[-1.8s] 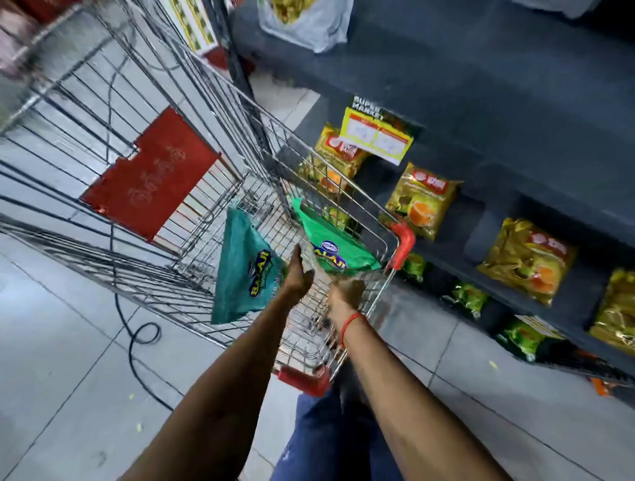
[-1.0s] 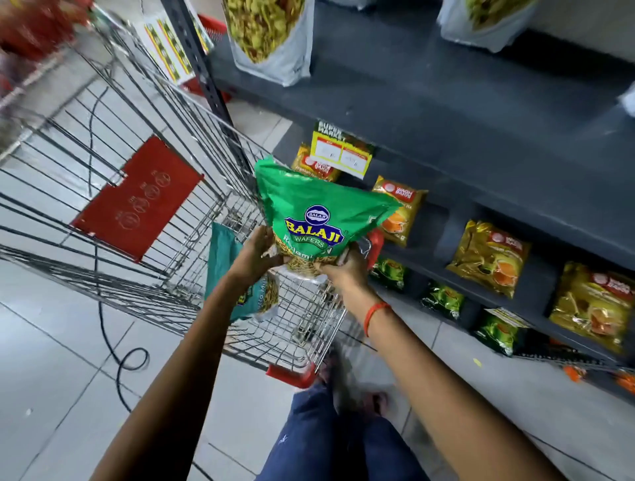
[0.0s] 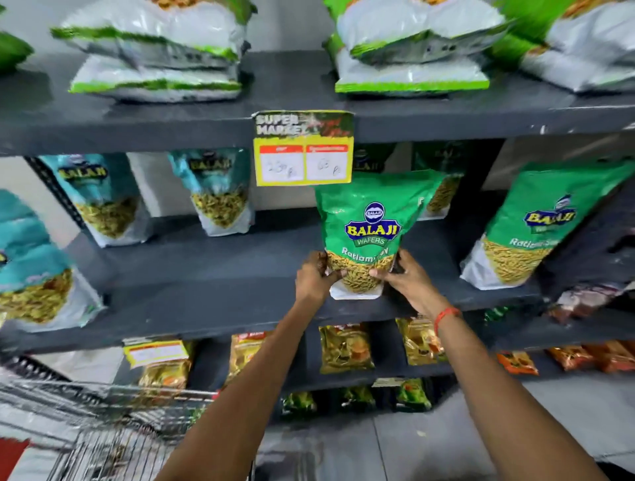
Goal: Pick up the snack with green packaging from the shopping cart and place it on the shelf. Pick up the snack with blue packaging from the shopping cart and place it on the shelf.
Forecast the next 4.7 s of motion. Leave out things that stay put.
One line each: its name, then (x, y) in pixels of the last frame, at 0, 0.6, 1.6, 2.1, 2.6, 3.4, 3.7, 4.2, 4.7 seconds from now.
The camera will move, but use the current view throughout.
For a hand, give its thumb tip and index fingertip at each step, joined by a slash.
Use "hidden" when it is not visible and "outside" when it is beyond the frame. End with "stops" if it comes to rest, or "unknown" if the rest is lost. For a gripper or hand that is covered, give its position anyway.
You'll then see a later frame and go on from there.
green Balaji Ratlami Sev pouch: (369, 230) (382, 214) hidden hidden (377, 224) stops
teal Balaji Khatta Mitha pouch: hidden hidden hidden outside (54, 383) (200, 217) (205, 218) (200, 237) (189, 243)
left hand: (346, 272)/(327, 262) (363, 252)/(343, 243) unknown
right hand: (369, 276)/(379, 252) (384, 255)/(389, 234) outside/(137, 479) outside (118, 418)/(131, 365) (215, 265)/(233, 243) (214, 281)/(234, 247) (210, 306)/(233, 272) (236, 283)/(264, 253)

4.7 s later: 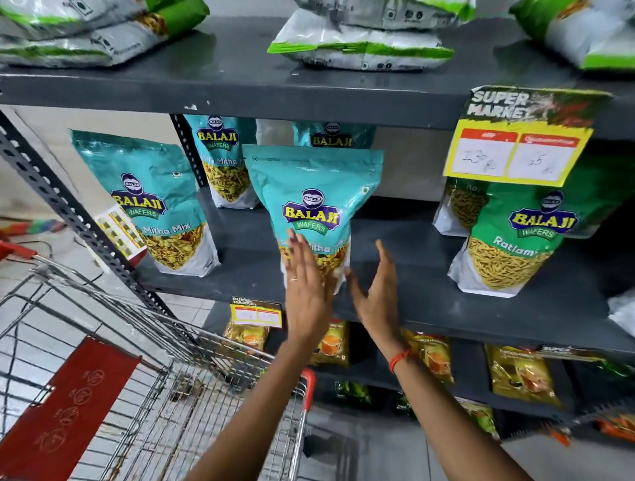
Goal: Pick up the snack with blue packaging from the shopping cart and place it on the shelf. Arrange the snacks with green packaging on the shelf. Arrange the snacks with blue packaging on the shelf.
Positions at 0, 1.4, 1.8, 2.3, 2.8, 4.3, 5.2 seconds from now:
green Balaji Ratlami Sev pouch: (526, 233) (521, 240) (544, 245) stops
green Balaji Ratlami Sev pouch: (624, 309) (624, 309) (624, 309) (624, 309) outside outside outside
left hand: (346, 269)/(308, 238) (483, 312)/(457, 272) (578, 317)/(551, 269) outside/(610, 280) outside/(630, 296) (445, 278)/(406, 241) (292, 269)/(255, 236)
right hand: (351, 270)/(382, 244) (507, 313)/(528, 285) (590, 302)/outside outside outside (450, 288)/(479, 260) (315, 275)/(358, 247)

